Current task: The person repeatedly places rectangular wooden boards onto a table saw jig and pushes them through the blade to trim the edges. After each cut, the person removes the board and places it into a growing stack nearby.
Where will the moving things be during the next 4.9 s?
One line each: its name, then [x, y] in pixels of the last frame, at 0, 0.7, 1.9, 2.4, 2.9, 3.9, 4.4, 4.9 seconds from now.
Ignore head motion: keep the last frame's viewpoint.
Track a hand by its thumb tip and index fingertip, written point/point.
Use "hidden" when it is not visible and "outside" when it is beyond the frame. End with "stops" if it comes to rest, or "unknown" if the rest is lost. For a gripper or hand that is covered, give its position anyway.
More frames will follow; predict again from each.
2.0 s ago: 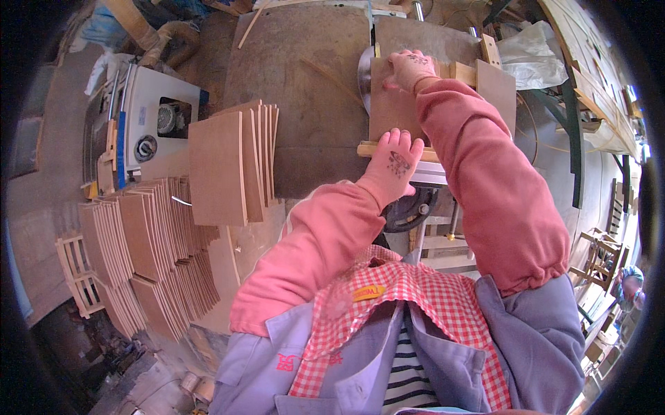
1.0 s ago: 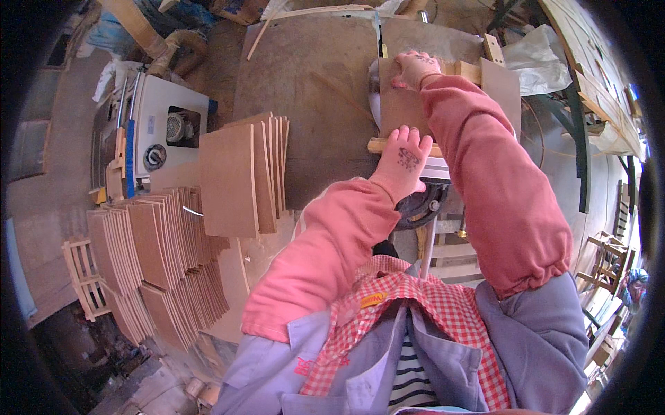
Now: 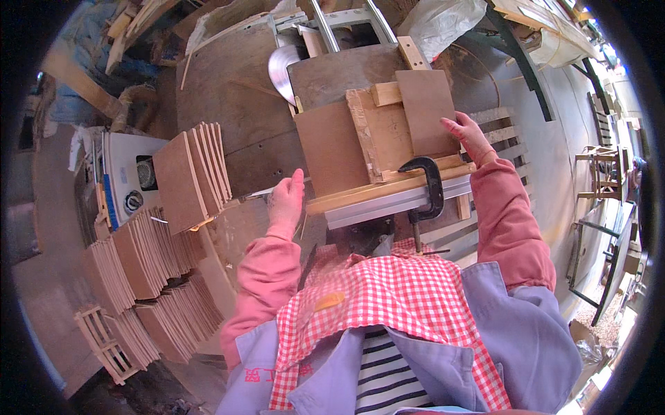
rectangular brown board: [331, 148] [196, 152] [176, 184] stops
rectangular brown board: [428, 112] [454, 92] [323, 149] [322, 154] [330, 153] [332, 143] [327, 123] [322, 101]
sliding saw jig with wooden fence and clamp: [380, 135] [380, 135] [380, 135] [380, 135] [380, 135] [369, 113] [361, 87] [357, 64]
left hand: [304, 174]/[303, 190] [184, 194]/[188, 205] [284, 177]/[303, 182] [307, 177]/[311, 183] [319, 176]/[314, 187] [375, 223]/[363, 176] [370, 201]/[356, 152] unknown
right hand: [443, 121]/[448, 112] [482, 104]/[474, 101] [350, 145]/[346, 151] [353, 148]/[365, 149] [360, 111]/[361, 103] [321, 128]/[320, 106] [317, 110]/[318, 91] [313, 89]/[312, 70]

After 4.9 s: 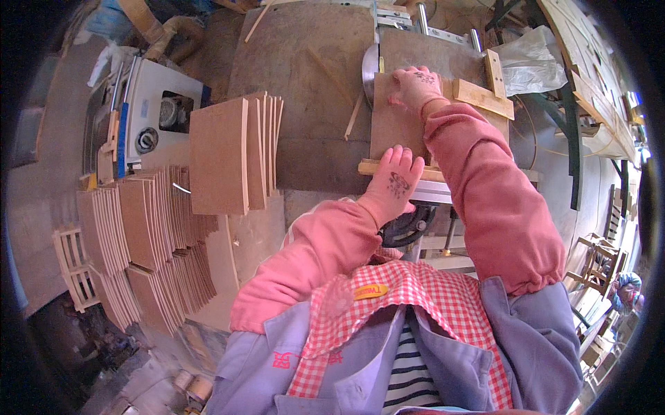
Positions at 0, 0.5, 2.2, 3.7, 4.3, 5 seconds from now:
rectangular brown board: [399, 118] [401, 96] [395, 178] [246, 137] [240, 121] [215, 121]
staggered stack of brown boards: [235, 154] [235, 154] [235, 154] [242, 144] [240, 133] [234, 139]
sliding saw jig with wooden fence and clamp: [447, 98] [446, 75] [443, 178] stops
right hand: [392, 100]/[397, 80] [394, 79]/[397, 60] [441, 170]/[449, 146] [265, 115]/[259, 120] [258, 134]/[267, 126] [458, 296]/[451, 273]

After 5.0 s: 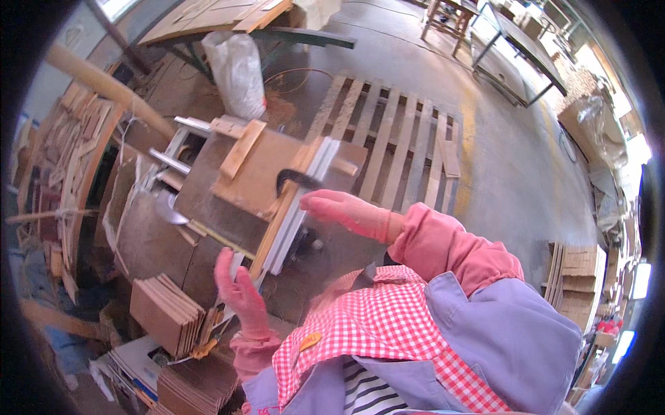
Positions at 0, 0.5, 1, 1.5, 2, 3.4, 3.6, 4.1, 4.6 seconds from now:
rectangular brown board: hidden [347, 153] [347, 153] [347, 153] [346, 157] [420, 149] [428, 123] [288, 97] [248, 138]
neat stack of brown boards: hidden [348, 156] [348, 156] [348, 156] [345, 159] [420, 153] [427, 126] [287, 100] [247, 141]
left hand: [239, 269]/[227, 254] [395, 219]/[389, 213] [346, 201]/[341, 210] [334, 163]/[331, 175] [334, 163]/[334, 167] [407, 151]/[397, 153] [413, 123]/[396, 124] [261, 104]/[261, 108] [226, 144]/[227, 147]
right hand: [311, 202]/[301, 203] [410, 164]/[401, 172] [396, 164]/[393, 171] [372, 149]/[374, 153] [361, 150]/[356, 160] [428, 152]/[419, 154] [434, 132]/[422, 133] [307, 98]/[293, 104] [266, 128]/[260, 135]

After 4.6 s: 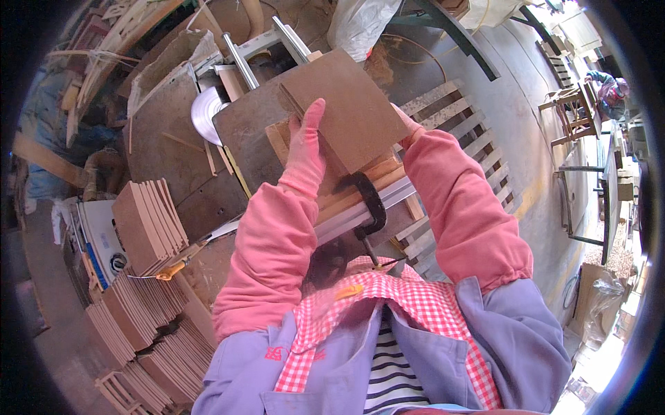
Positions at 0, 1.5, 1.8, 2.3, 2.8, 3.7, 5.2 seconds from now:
rectangular brown board: [346, 109] [372, 93] [313, 150] [280, 205] [262, 184] [273, 189] [256, 142]
rectangular brown board: hidden hidden hidden [362, 111] [362, 111] [362, 111] [335, 59]
neat stack of brown boards: [343, 112] [343, 122] [343, 122] [343, 122] [343, 122] [343, 122] [303, 69]
sliding saw jig with wooden fence and clamp: [283, 148] [283, 148] [283, 148] [283, 148] [283, 148] [283, 148] [274, 93]
thin wooden strip: [224, 160] [224, 160] [225, 163] [192, 154] stops
left hand: [317, 102]/[314, 97] [303, 222]/[293, 210] [262, 186]/[251, 172] [237, 196]/[233, 189] [249, 214]/[269, 219] [271, 209]/[272, 210] [305, 204]/[280, 163]
right hand: [367, 102]/[355, 103] [406, 77]/[397, 79] [364, 133]/[363, 130] [312, 186]/[314, 171] [287, 171]/[288, 159] [258, 172]/[256, 151] [243, 130]/[240, 113]

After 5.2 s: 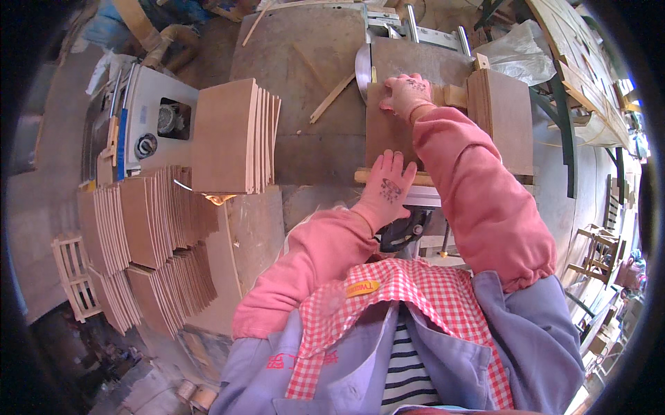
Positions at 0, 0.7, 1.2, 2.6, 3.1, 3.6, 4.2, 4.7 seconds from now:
rectangular brown board: [394, 127] [393, 94] [392, 82] [388, 173] [321, 163] [214, 130] [219, 138] [219, 138]
rectangular brown board: [509, 120] [505, 83] [504, 70] [502, 170] [502, 171] [524, 175] [388, 167] [392, 177]
neat stack of brown boards: [502, 120] [496, 78] [493, 64] [499, 187] stops
sliding saw jig with wooden fence and clamp: [443, 102] [438, 66] [437, 52] [438, 180] stops
left hand: [406, 212]/[410, 165] [409, 173]/[411, 125] [410, 158]/[411, 110] [372, 197]/[364, 202] [311, 190]/[291, 206] [188, 154]/[190, 163] [357, 187]/[362, 190] [370, 196]/[365, 197]
right hand: [385, 106]/[388, 88] [385, 74]/[388, 58] [385, 62]/[388, 47] [518, 184]/[525, 166] [521, 183]/[521, 172] [553, 188]/[548, 179] [412, 169]/[412, 167] [404, 140]/[404, 125]

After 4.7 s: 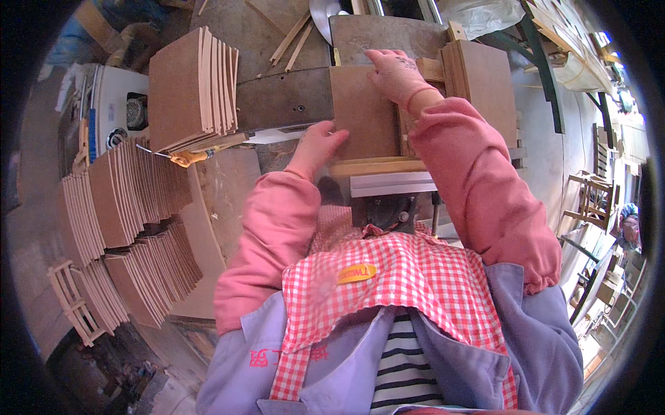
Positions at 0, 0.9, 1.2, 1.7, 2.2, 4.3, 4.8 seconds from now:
rectangular brown board: [366, 113] [362, 101] [361, 90] [361, 74] [358, 55] [362, 88] [358, 109]
neat stack of brown boards: [479, 92] [479, 78] [476, 65] [470, 46] [465, 29] [469, 76] [472, 93]
sliding saw jig with wooden fence and clamp: [412, 99] [412, 71] [411, 60] [410, 42] [405, 21] [410, 84] [407, 103]
left hand: [345, 134]/[340, 139] [388, 189]/[387, 137] [389, 177]/[387, 125] [387, 157]/[385, 105] [387, 131]/[383, 79] [391, 173]/[387, 124] [348, 136]/[337, 145]
right hand: [371, 70]/[369, 57] [356, 81]/[360, 63] [354, 71]/[358, 52] [353, 55]/[356, 38] [352, 37]/[354, 21] [452, 53]/[465, 21] [496, 115]/[499, 98]

